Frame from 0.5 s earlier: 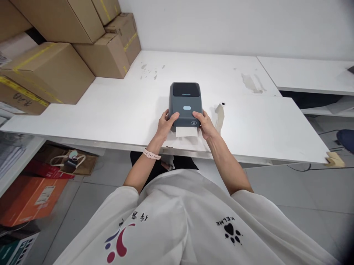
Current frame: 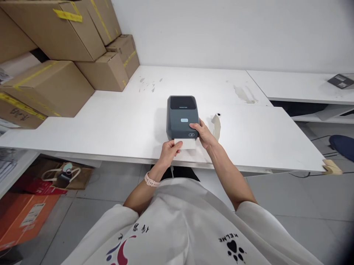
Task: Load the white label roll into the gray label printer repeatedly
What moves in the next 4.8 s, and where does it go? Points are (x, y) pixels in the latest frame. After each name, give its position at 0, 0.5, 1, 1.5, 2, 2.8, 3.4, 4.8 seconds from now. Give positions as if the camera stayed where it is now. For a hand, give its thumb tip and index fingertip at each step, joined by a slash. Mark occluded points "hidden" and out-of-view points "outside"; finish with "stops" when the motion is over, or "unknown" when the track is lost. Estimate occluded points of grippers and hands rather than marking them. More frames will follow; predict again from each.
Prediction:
gray label printer: (183, 118) (184, 117) (184, 116) (183, 104) (183, 103) (183, 105) stops
large white label roll: hidden hidden hidden (182, 113) (180, 111) (196, 105) (207, 101) (207, 101)
small white label roll: (217, 118) (217, 118) (217, 118) (217, 118) (217, 118) (217, 118) (217, 118) (177, 115)
left hand: (186, 140)/(180, 148) (168, 128)/(165, 122) (168, 126)/(167, 118) (172, 115)/(166, 96) (173, 118)/(165, 101) stops
right hand: (189, 122)/(195, 112) (186, 118)/(198, 107) (206, 118)/(200, 113) (202, 67)/(203, 57) (178, 111)/(173, 98) unknown

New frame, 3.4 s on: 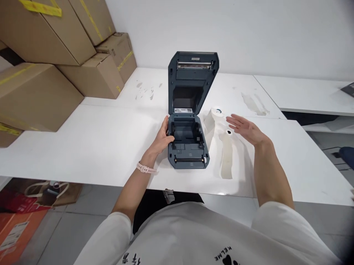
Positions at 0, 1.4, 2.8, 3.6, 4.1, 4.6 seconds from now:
gray label printer: (187, 124) (186, 125) (187, 124) (186, 124) (186, 125) (190, 138)
small white label roll: (227, 135) (180, 137) (183, 137) (184, 137) (184, 137) hidden
left hand: (175, 139)/(167, 114) (176, 138)/(168, 115) (180, 137)/(170, 115) (181, 136)/(170, 115) (165, 122)/(168, 116) (164, 124)/(165, 115)
right hand: (229, 130)/(227, 115) (187, 163)/(179, 154) (188, 164)/(185, 159) (188, 166)/(184, 161) (249, 54)/(200, 77) (211, 141)/(209, 121)

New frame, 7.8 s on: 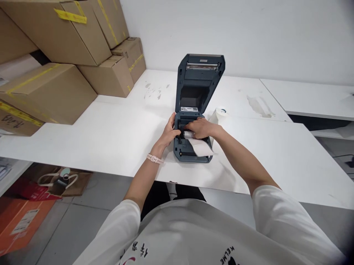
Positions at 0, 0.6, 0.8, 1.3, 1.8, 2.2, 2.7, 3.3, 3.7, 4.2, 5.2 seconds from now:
gray label printer: (192, 120) (192, 120) (192, 120) (192, 120) (190, 114) (190, 117) (191, 121) (191, 121) (193, 120) (192, 121) (197, 131)
large white label roll: (220, 116) (220, 116) (220, 116) (221, 113) (192, 126) (189, 128) (190, 129) (191, 128) (191, 128) (191, 128) hidden
small white label roll: (189, 135) (234, 134) (229, 132) stops
left hand: (180, 134)/(176, 111) (180, 133)/(176, 112) (180, 133)/(176, 112) (181, 133)/(176, 112) (180, 134)/(176, 112) (180, 134)/(176, 112) (180, 133)/(177, 111) (180, 134)/(177, 111) (180, 134)/(178, 111) (181, 133)/(178, 111) (172, 116)/(173, 109)
right hand: (195, 135)/(185, 131) (230, 139)/(229, 134) (230, 138)/(225, 131) (217, 117)/(217, 111) (194, 136)/(189, 124) (185, 134)/(183, 122) (187, 157)/(185, 144) (185, 160)/(184, 144) (178, 164)/(182, 141) (178, 167)/(182, 142) (217, 126)/(212, 111)

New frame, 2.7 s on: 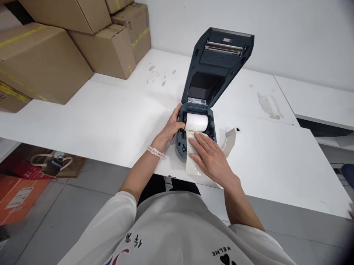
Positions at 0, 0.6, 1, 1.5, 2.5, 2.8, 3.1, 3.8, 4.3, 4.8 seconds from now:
gray label printer: (198, 114) (198, 114) (200, 114) (199, 114) (205, 127) (200, 129) stops
left hand: (184, 127)/(183, 102) (184, 127)/(183, 101) (185, 127)/(184, 101) (185, 126)/(184, 101) (180, 107)/(180, 98) (192, 135)/(174, 117) (193, 137)/(190, 125) (196, 136)/(192, 128) (199, 168)/(190, 173) (197, 167)/(181, 173)
right hand: (190, 154)/(188, 139) (187, 157)/(188, 139) (179, 160)/(187, 136) (179, 162)/(187, 137) (230, 124)/(226, 105) (214, 139)/(211, 126) (213, 141)/(208, 130) (215, 142)/(212, 129) (214, 141)/(212, 129) (201, 135)/(221, 111)

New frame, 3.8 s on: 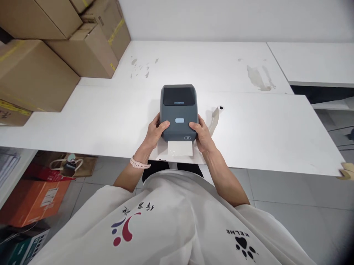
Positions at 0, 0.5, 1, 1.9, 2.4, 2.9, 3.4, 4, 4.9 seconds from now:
gray label printer: (179, 113) (179, 115) (177, 115) (176, 112) (177, 98) (180, 95) (179, 98) stops
large white label roll: hidden hidden hidden hidden (177, 107) (176, 108) (203, 80) (211, 92) (209, 92)
small white label roll: (219, 110) (219, 110) (219, 110) (219, 110) (219, 110) (219, 110) (219, 110) (219, 110) (177, 113)
left hand: (171, 119)/(171, 113) (177, 147)/(174, 154) (176, 147)/(166, 155) (156, 125)/(157, 110) (168, 113)/(162, 91) (165, 113)/(164, 101) stops
right hand: (190, 122)/(193, 111) (189, 122)/(193, 111) (175, 117)/(196, 92) (206, 121)/(199, 107) (199, 10)/outside (176, 116)/(170, 104) (199, 100)/(190, 72) (213, 98)/(216, 83) (176, 112)/(174, 110)

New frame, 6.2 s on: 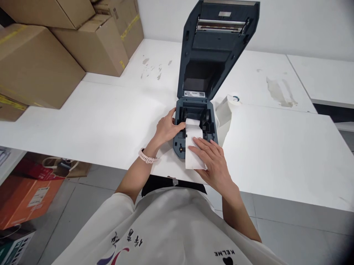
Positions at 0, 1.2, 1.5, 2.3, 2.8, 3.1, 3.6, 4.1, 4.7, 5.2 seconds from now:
gray label printer: (196, 109) (196, 110) (197, 109) (199, 128) (200, 129) (199, 127) (198, 127) (205, 123) (199, 109) (199, 108)
small white label roll: (192, 124) (193, 125) (193, 124) (193, 124) (193, 124) (193, 124) (193, 124) (193, 124) (193, 124) (223, 126)
left hand: (185, 123)/(180, 109) (187, 122)/(181, 110) (189, 122)/(181, 108) (194, 137)/(178, 117) (185, 146)/(174, 133) (193, 163)/(188, 179) (176, 154)/(177, 170) (171, 134)/(176, 113) (189, 124)/(179, 97) (185, 123)/(180, 96)
right hand: (191, 163)/(188, 146) (193, 175)/(192, 147) (295, 38)/(288, 20) (209, 142)/(223, 117) (210, 140)/(216, 120) (210, 139)/(216, 120) (201, 134)/(222, 109) (250, 133)/(236, 109) (199, 108)/(193, 105) (221, 137)/(210, 124)

